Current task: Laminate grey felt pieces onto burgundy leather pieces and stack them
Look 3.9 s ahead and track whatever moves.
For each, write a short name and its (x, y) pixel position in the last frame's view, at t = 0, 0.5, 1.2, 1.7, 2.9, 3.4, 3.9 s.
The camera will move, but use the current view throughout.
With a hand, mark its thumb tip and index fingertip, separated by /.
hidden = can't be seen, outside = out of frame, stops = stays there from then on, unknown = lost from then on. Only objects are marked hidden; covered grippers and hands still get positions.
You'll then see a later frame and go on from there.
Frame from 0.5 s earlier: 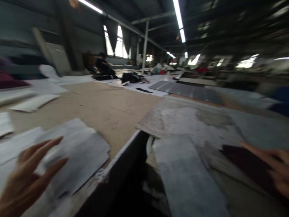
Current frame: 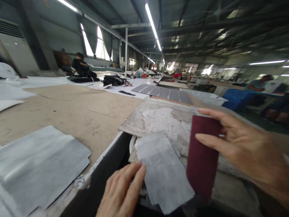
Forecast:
burgundy leather piece with grey felt backing: (203, 156) (98, 192) (69, 203) (60, 216) outside (54, 185) (62, 174)
left hand: (153, 212)/(148, 171) (79, 196)/(81, 192) (44, 214)/(49, 207) outside unknown
right hand: (200, 132)/(198, 112) (119, 141)/(120, 134) (83, 164)/(87, 165) (84, 164)/(82, 167) (76, 167)/(81, 175) (70, 147)/(75, 147) (72, 142)/(78, 141)

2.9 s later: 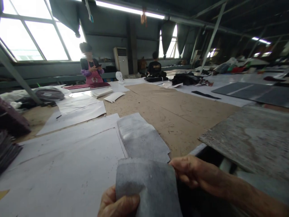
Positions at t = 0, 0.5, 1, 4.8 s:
grey felt-backed pieces, overlapping strip: (266, 187) (266, 187) (266, 187) (151, 155)
burgundy leather piece with grey felt backing: (147, 190) (149, 166) (149, 158) hidden
right hand: (172, 165)/(172, 175) (156, 138)/(158, 141) (155, 134)/(158, 135) (156, 129)/(157, 129)

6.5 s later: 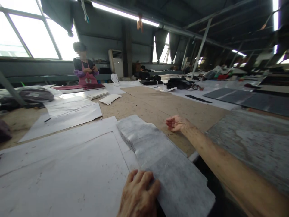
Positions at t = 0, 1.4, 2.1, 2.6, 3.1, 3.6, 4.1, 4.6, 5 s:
grey felt-backed pieces, overlapping strip: (163, 163) (146, 152) stops

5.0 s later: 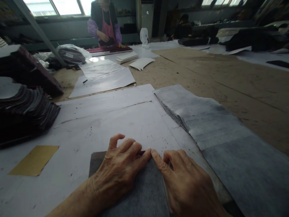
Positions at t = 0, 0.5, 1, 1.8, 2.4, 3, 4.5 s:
grey felt piece with burgundy leather edge: (138, 192) (128, 196) (129, 196) (115, 193) (107, 190) (106, 188) (102, 192)
left hand: (141, 157)/(153, 152) (118, 154)/(135, 152) (123, 160)/(136, 155) (98, 159)/(116, 155) (97, 157)/(114, 154) (92, 161)/(107, 157) (81, 170)/(88, 171)
right hand: (168, 168)/(154, 152) (168, 170)/(153, 153) (162, 162)/(148, 157) (141, 159)/(129, 151) (122, 163)/(116, 156) (118, 161)/(111, 155) (110, 154)/(104, 153)

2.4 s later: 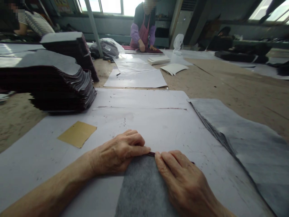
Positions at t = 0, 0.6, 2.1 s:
grey felt piece with burgundy leather edge: (149, 190) (146, 187) (143, 189)
left hand: (137, 151)/(154, 154) (131, 154)/(144, 154) (121, 159)/(126, 162)
right hand: (167, 167)/(154, 156) (162, 164)/(148, 153) (151, 153)/(144, 150)

